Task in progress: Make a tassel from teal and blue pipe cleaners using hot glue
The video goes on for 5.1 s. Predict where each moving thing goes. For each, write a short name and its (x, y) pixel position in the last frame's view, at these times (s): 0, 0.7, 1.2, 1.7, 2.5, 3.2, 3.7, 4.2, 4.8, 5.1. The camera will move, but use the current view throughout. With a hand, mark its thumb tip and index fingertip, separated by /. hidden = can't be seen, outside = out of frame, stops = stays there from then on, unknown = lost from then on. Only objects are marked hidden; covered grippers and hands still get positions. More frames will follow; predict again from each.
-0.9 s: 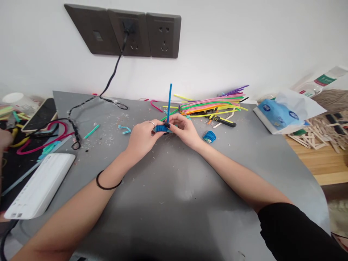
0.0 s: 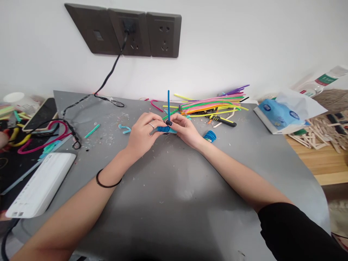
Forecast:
left hand: (162, 126)/(166, 128) (161, 127)/(158, 122) (168, 131)/(160, 131) (163, 131)/(162, 125) (162, 131)/(165, 125) (166, 132)/(167, 129) (164, 129)/(166, 133) (163, 131)/(166, 125) (163, 130)/(165, 131) (162, 130)/(166, 126)

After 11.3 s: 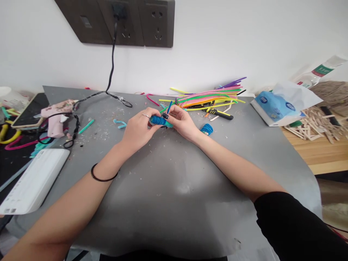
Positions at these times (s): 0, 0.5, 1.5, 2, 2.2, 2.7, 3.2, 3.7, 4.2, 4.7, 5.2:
left hand: (158, 123)/(158, 117) (163, 126)/(161, 124) (162, 127)/(159, 126) (162, 126)/(158, 126) (160, 126)/(158, 126) (161, 128)/(158, 127) (161, 127)/(158, 127) (161, 128)/(158, 126) (162, 127)/(161, 124) stops
right hand: (163, 115)/(168, 115) (157, 119)/(168, 118) stops

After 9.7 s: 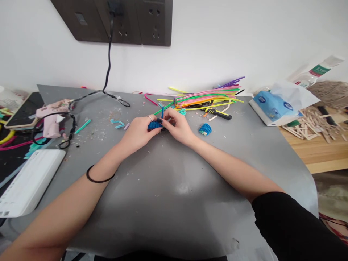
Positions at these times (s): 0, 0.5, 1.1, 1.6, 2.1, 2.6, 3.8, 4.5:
left hand: (160, 128)/(155, 128) (160, 129)/(154, 127) (159, 127)/(156, 122) (158, 126)/(156, 117) (157, 126)/(156, 117) (160, 127)/(159, 117) (160, 128)/(161, 125) (162, 128)/(161, 126)

